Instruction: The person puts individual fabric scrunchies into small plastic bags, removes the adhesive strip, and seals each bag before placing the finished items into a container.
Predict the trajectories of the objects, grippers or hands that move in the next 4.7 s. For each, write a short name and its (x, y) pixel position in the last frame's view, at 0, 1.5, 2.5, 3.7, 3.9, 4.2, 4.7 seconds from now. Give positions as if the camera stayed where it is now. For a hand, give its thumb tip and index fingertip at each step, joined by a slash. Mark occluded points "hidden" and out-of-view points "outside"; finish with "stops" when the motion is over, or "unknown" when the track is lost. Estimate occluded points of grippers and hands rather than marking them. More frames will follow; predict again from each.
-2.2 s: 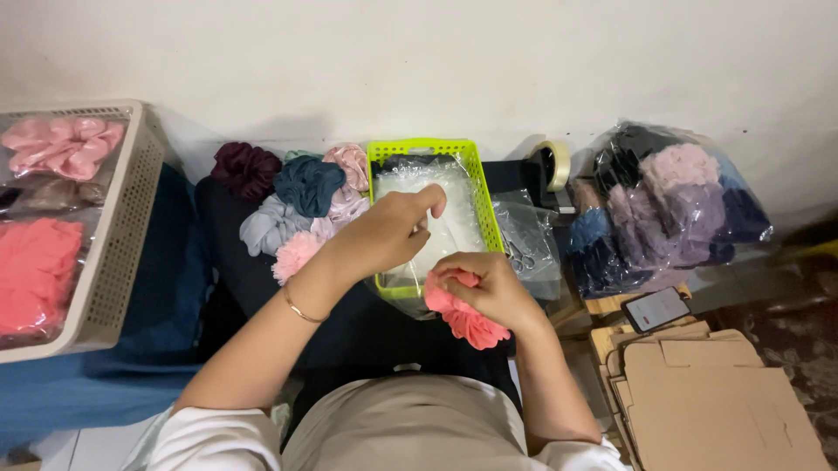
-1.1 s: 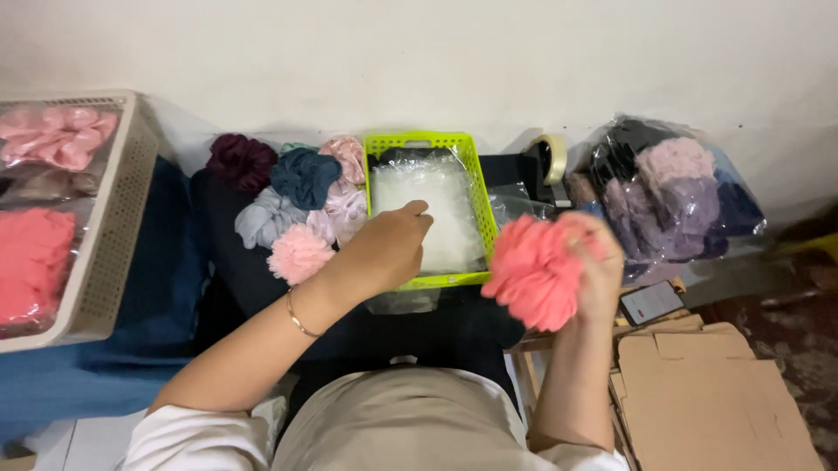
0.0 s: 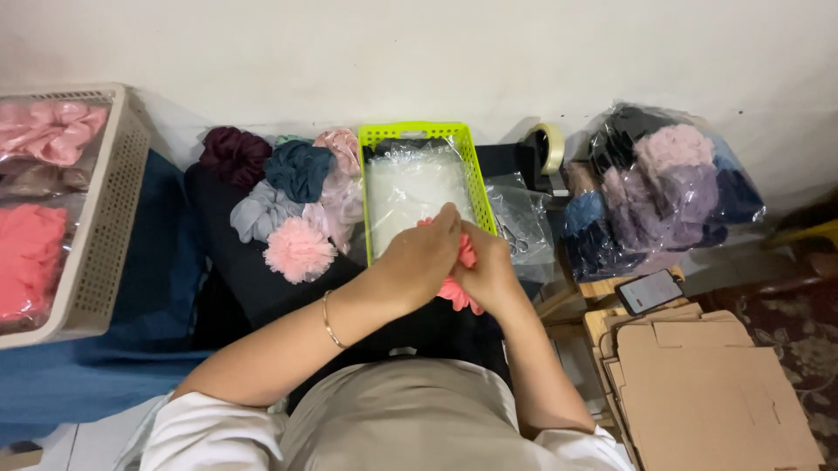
coral pink scrunchie: (456, 268) (436, 242) (438, 236) (436, 206) (431, 216) (417, 215) (415, 216)
small clear plastic bag: (426, 255) (436, 233) (438, 228) (436, 209) (431, 216) (426, 225) (423, 229)
left hand: (448, 257)/(451, 228) (424, 228)/(429, 186) (423, 220)/(424, 210) (457, 237)/(427, 208) (419, 229)/(415, 209) (422, 223)/(416, 215) (424, 219)/(415, 204)
right hand: (449, 259)/(446, 231) (448, 242)/(455, 217) (444, 259)/(458, 212) (448, 236)/(471, 204) (444, 248)/(469, 208) (428, 247)/(450, 200) (443, 250)/(446, 229)

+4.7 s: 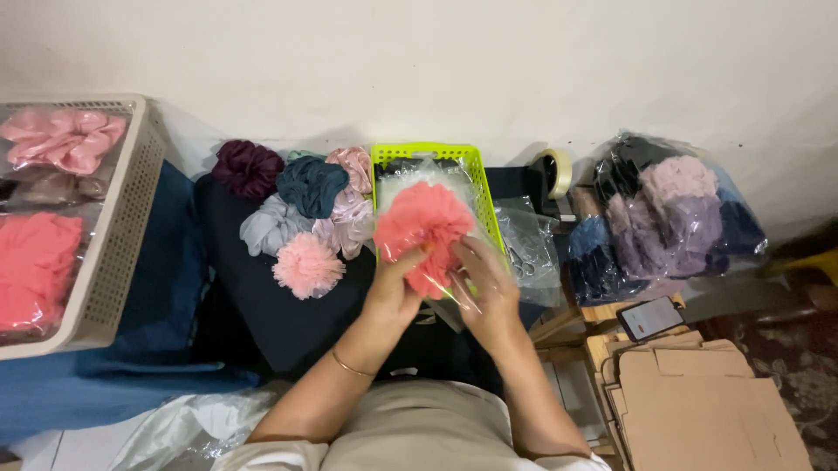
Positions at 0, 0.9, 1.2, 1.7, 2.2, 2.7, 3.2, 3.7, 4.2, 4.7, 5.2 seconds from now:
coral pink scrunchie: (424, 233) (442, 273) (429, 282) (422, 307) (425, 321) (428, 347) (424, 359) (425, 375) (429, 380) (430, 375) (421, 359)
small clear plastic bag: (432, 246) (439, 264) (429, 271) (422, 298) (425, 316) (428, 342) (424, 355) (425, 370) (429, 375) (431, 370) (425, 355)
left hand: (433, 236)/(424, 220) (415, 296)/(356, 214) (412, 270)/(418, 242) (402, 253)/(409, 251) (410, 262)/(415, 255) (419, 294)/(426, 287) (409, 319)/(417, 307) (411, 322)/(415, 304) (381, 358)/(408, 352) (395, 347)/(414, 320) (406, 354)/(409, 332)
right hand: (451, 267)/(455, 247) (465, 241)/(472, 237) (453, 246)/(457, 248) (470, 248)/(470, 255) (448, 277)/(448, 274) (449, 293)/(443, 283) (462, 316)/(445, 308) (444, 325)/(439, 311) (468, 344)/(448, 347) (476, 336)/(463, 362) (534, 304)/(519, 294)

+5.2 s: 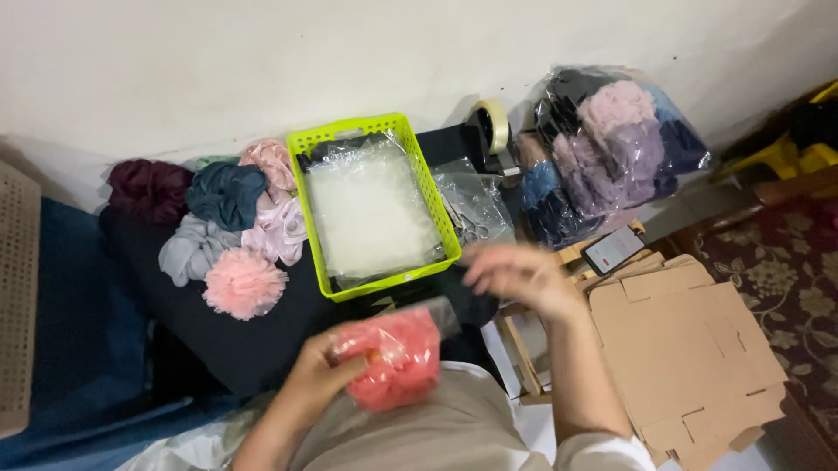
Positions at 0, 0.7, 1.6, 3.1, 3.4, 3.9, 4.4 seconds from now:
coral pink scrunchie: (390, 358) (372, 231) (370, 233) (358, 231) (353, 235) (349, 240) (381, 262)
small clear plastic bag: (394, 353) (372, 231) (370, 233) (358, 231) (353, 235) (349, 240) (381, 262)
piece of clear tape: hidden hidden (513, 173) (381, 239) (367, 240) (356, 244) hidden
left hand: (372, 358)/(374, 333) (363, 235)/(348, 215) (358, 235)/(343, 216) (360, 245)/(341, 217) (357, 253)/(338, 222) (339, 252)/(325, 226) (340, 231)/(354, 238)
right hand: (490, 282)/(474, 275) (509, 155)/(507, 157) (518, 175)/(517, 184) (389, 243)/(395, 180) (374, 235)/(391, 173) (363, 246)/(399, 175) (388, 249)/(396, 229)

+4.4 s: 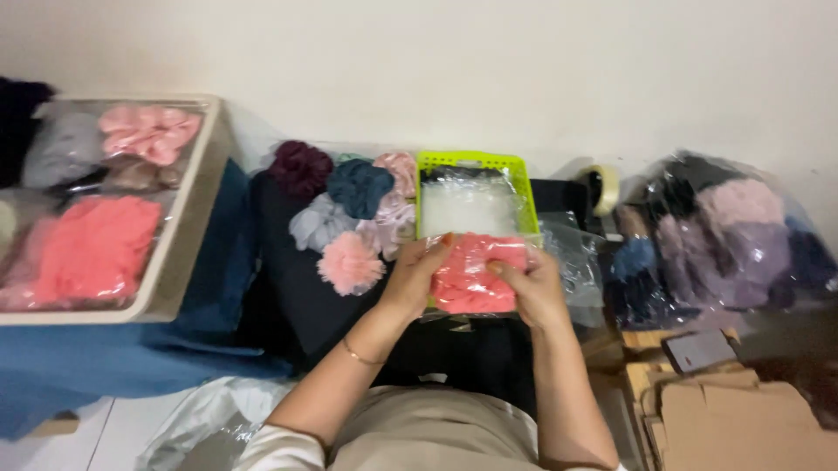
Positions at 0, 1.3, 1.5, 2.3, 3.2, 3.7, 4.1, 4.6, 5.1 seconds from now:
coral pink scrunchie: (477, 273) (150, 114) (137, 107) (147, 119) stops
small clear plastic bag: (477, 273) (152, 113) (136, 107) (149, 119) stops
light grey scrunchie: (319, 224) (319, 224) (319, 224) (319, 224) (324, 221) (310, 212) (309, 208) (341, 206) (453, 238)
small thread snips: (462, 324) (462, 324) (462, 324) (462, 324) (462, 324) (467, 329) (475, 331) (522, 325) (541, 298)
left hand: (449, 236)/(457, 246) (127, 79)/(86, 55) (188, 115)/(179, 108) (348, 272)/(332, 247) (319, 233)/(305, 221) (341, 229)/(330, 208) (337, 234)/(332, 199) (353, 217)/(332, 162) (453, 239)/(454, 186)
right hand: (482, 266)/(494, 251) (501, 290)/(499, 275) (499, 287)/(495, 275) (501, 287)/(496, 279) (465, 334)/(462, 318) (468, 334)/(468, 318) (478, 336)/(474, 333) (520, 321)/(512, 307) (522, 289)/(517, 281)

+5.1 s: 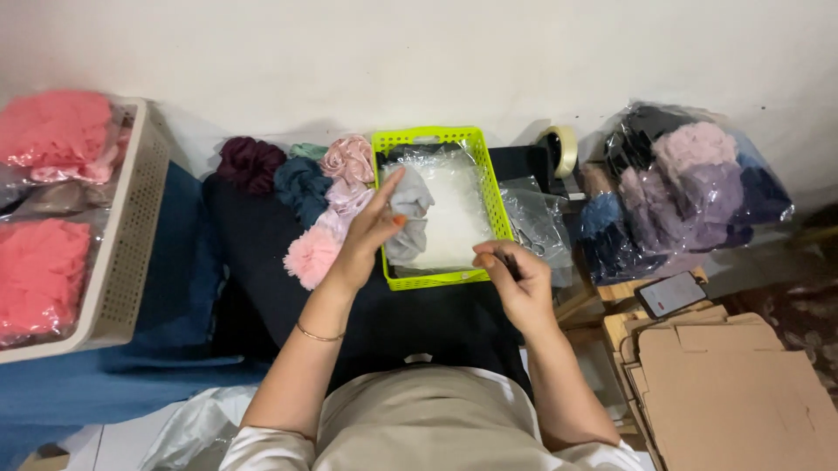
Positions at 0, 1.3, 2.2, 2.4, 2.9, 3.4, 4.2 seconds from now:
light grey scrunchie: (407, 213) (434, 213) (430, 209) (429, 210) (427, 210) (424, 210) (428, 219)
small thread snips: (504, 262) (468, 236) (449, 239) (449, 240) (447, 237) stops
left hand: (404, 214)/(402, 159) (433, 235)/(449, 211) (435, 237)/(443, 214) (434, 236)/(442, 213) (431, 236)/(439, 211) (424, 233)/(433, 208) (419, 222)/(420, 207)
right hand: (484, 255)/(478, 248) (480, 234)/(455, 223) (442, 236)/(435, 225) (438, 236)/(434, 226) (438, 232)/(432, 224) (443, 233)/(437, 222) (456, 223)/(436, 214)

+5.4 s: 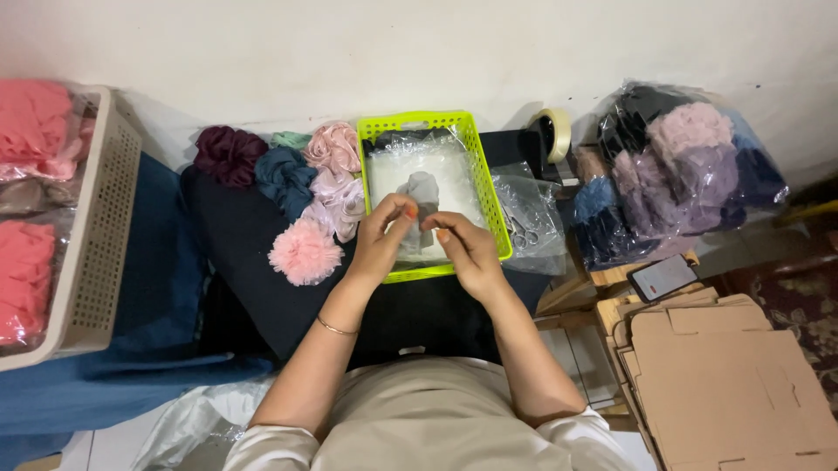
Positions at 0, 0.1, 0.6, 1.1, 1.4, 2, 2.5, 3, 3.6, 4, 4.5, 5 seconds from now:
small thread snips: (441, 230) (442, 231) (436, 226) (441, 227) (449, 218) (454, 215) (442, 223) (448, 220) (434, 229) (442, 222) stops
left hand: (412, 208)/(417, 214) (415, 216)/(422, 204) (416, 228)/(429, 191) (416, 227)/(428, 190) (416, 226)/(426, 186) (415, 227)/(421, 185) (407, 221)/(402, 173) (410, 216)/(399, 169) (415, 208)/(407, 168) (416, 214)/(408, 172) (421, 228)/(411, 169) (418, 229)/(411, 168)
right hand: (441, 224)/(425, 218) (437, 230)/(424, 220) (432, 224)/(424, 210) (435, 226)/(428, 212) (450, 218)/(438, 211) (456, 213)/(443, 203) (442, 224)/(425, 209) (449, 218)/(433, 207) (431, 226)/(415, 215) (440, 223)/(428, 210) stops

